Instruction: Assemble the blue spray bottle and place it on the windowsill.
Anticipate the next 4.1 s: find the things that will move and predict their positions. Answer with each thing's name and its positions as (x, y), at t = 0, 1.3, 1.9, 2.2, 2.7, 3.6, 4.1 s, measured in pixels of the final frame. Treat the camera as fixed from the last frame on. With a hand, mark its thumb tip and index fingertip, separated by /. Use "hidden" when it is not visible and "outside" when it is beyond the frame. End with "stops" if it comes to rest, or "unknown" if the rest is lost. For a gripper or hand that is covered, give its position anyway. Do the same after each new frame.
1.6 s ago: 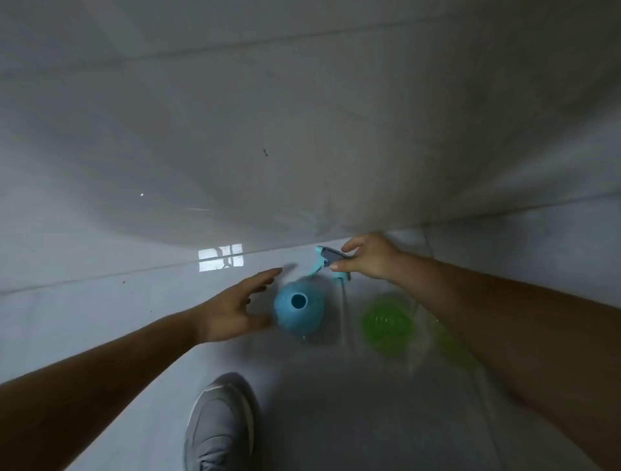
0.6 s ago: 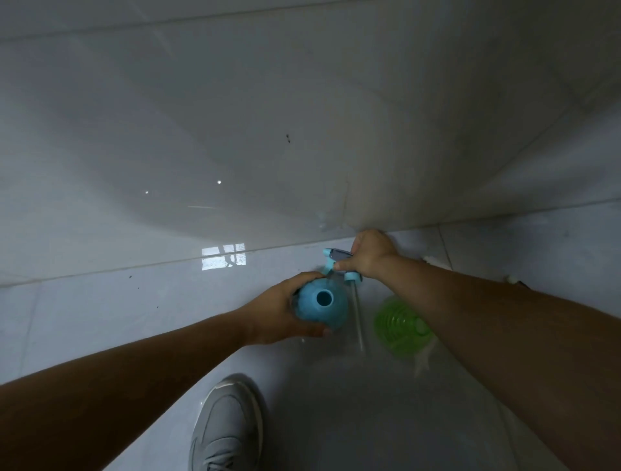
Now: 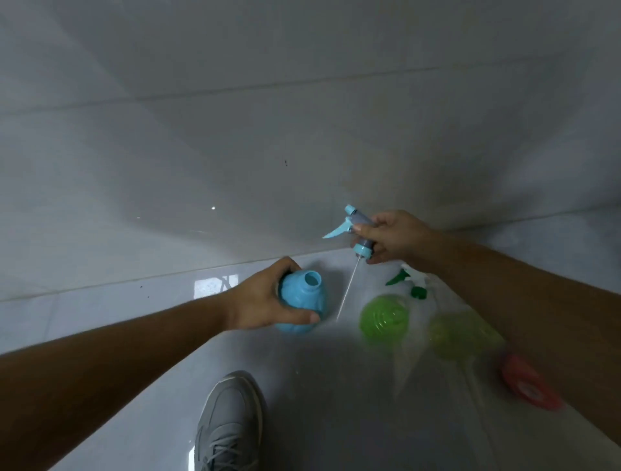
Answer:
blue bottle body: (301, 300) outside outside outside outside (619, 359) outside

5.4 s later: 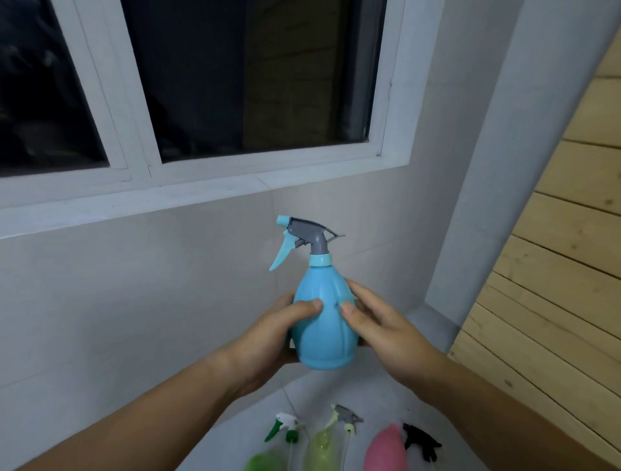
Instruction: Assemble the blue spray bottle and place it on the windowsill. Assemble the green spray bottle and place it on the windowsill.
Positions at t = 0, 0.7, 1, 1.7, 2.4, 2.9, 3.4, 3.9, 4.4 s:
blue bottle body: (324, 319) (346, 141) (339, 142) (338, 148) stops
blue and grey spray head: (307, 234) (349, 70) (339, 81) (335, 88) stops
green ribbed bottle body: (264, 463) (264, 463) (264, 463) (264, 463) (264, 463) (264, 463) (264, 463) outside (264, 444)
white and green spray head: (285, 424) (285, 424) (285, 424) (285, 424) (285, 424) (285, 424) (283, 421) (282, 423) (288, 372)
left hand: (324, 302)/(327, 294) (356, 128)/(342, 130) (346, 132)/(330, 130) (342, 141)/(312, 133) (289, 367)/(278, 373) (241, 450)/(247, 443) outside/(256, 448) outside/(265, 455) (272, 468)/(267, 432)
right hand: (343, 306)/(332, 286) (357, 131)/(362, 123) (351, 136)/(354, 126) (369, 146)/(372, 138) (316, 348)/(318, 352) (284, 413)/(293, 406) (278, 428)/(289, 414) (275, 433)/(290, 422) (285, 377)/(290, 378)

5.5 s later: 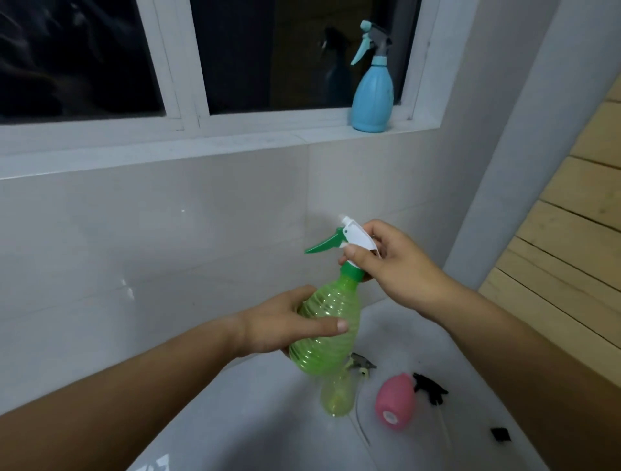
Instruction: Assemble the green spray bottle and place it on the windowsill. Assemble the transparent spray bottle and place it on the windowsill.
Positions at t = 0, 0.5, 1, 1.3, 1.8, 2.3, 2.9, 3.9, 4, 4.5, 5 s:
green ribbed bottle body: (325, 328) (327, 335) (324, 333) (326, 330) (333, 324) (341, 243) (341, 96) (324, 103) stops
white and green spray head: (355, 239) (356, 251) (353, 250) (353, 249) (358, 249) (342, 161) (346, 9) (323, 48) stops
left hand: (347, 326)/(338, 309) (350, 322)/(345, 322) (350, 320)/(341, 315) (352, 317)/(340, 313) (357, 317)/(342, 309) (355, 222)/(333, 228) (349, 86)/(337, 92) (326, 89)/(298, 90) (323, 99)/(301, 98) (313, 332)/(319, 321) (329, 415)/(323, 367)
right hand: (344, 248)/(349, 246) (344, 277)/(343, 257) (336, 268)/(338, 260) (338, 271)/(339, 257) (345, 275)/(343, 258) (368, 229)/(355, 219) (364, 81)/(346, 82) (366, 100)/(357, 97) (375, 123)/(365, 126) (359, 308)/(362, 318) (346, 359)/(357, 351)

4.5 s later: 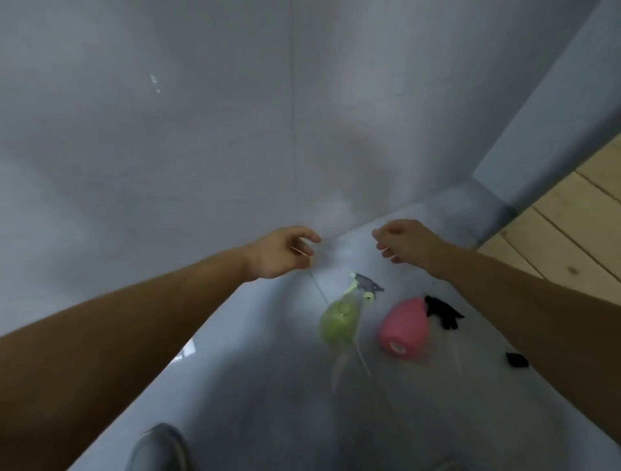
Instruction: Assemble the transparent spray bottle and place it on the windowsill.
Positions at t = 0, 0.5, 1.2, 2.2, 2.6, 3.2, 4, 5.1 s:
transparent yellowish bottle body: (340, 321) (340, 321) (333, 316) (307, 292) (295, 312) (331, 312) (330, 318) (335, 303)
pale green and grey spray head: (366, 286) (362, 282) (363, 277) (592, 1) outside (401, 142) (389, 156) (400, 145)
left hand: (309, 265)/(317, 248) (328, 350)/(322, 294) (345, 336)/(335, 301) (313, 350)/(308, 277) (303, 383)/(300, 295) (362, 363)/(343, 305) (365, 356)/(353, 317) (367, 335)/(352, 302)
right hand: (374, 232)/(376, 243) (350, 285)/(363, 273) (356, 281)/(361, 277) outside outside (403, 153)/(395, 130) (378, 211)/(364, 148) (370, 200)/(369, 151)

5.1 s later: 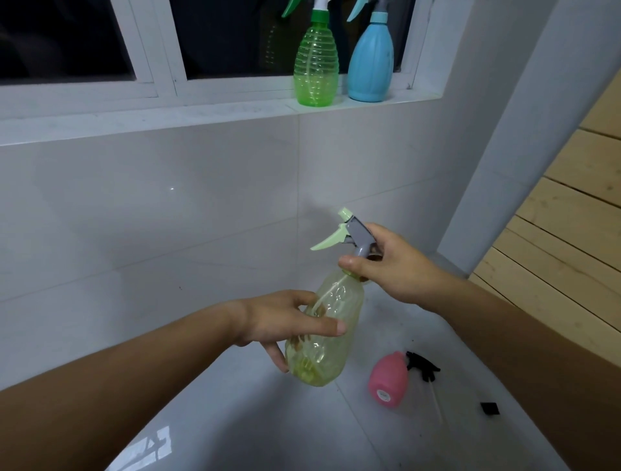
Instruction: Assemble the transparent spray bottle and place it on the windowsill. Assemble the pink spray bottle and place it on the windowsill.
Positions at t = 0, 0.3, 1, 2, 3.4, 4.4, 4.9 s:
transparent yellowish bottle body: (326, 330) (325, 328) (331, 301) (240, 44) (242, 54) stops
pale green and grey spray head: (356, 233) (353, 233) (349, 210) outside hidden hidden hidden
pink bottle body: (388, 380) (388, 380) (388, 380) (388, 380) (388, 380) (392, 374) (379, 346)
black spray head: (423, 365) (423, 365) (423, 365) (423, 365) (423, 365) (413, 363) (405, 329)
left hand: (342, 329)/(336, 320) (342, 326)/(335, 317) (350, 299)/(333, 294) (253, 61)/(236, 57) (377, 307)/(361, 305) (404, 376)/(380, 364) (389, 352)/(370, 336)
right hand: (340, 258)/(338, 236) (340, 255)/(338, 243) (341, 235)/(354, 217) (260, 18)/(261, 30) (415, 298)/(421, 313) (411, 365)/(421, 368) (406, 329)/(405, 329)

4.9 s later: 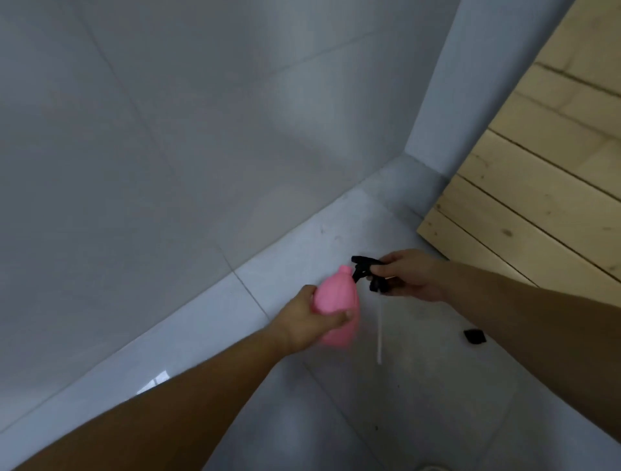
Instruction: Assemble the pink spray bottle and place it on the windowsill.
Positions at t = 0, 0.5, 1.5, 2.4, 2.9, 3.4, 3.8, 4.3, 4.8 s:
pink bottle body: (336, 307) (186, 339) outside (21, 402) (4, 418) (59, 402) (74, 426) (119, 425) (102, 450)
black spray head: (370, 271) outside (76, 9) (173, 83) (166, 119) (133, 98) (103, 102) (30, 93) outside
left hand: (349, 313)/(324, 290) (222, 368)/(206, 247) outside/(109, 248) (139, 408)/(111, 233) (104, 449)/(113, 233) (134, 425)/(173, 264) (161, 418)/(211, 317) (80, 374)/(215, 309) (46, 407)/(222, 320)
right hand: (371, 273)/(370, 271) (400, 35)/(384, 29) (180, 158)/(171, 106) (157, 126)/(214, 54) (213, 139)/(211, 61) (151, 163)/(189, 55) (134, 175)/(159, 54) (105, 186)/(124, 40) (77, 165)/(94, 21)

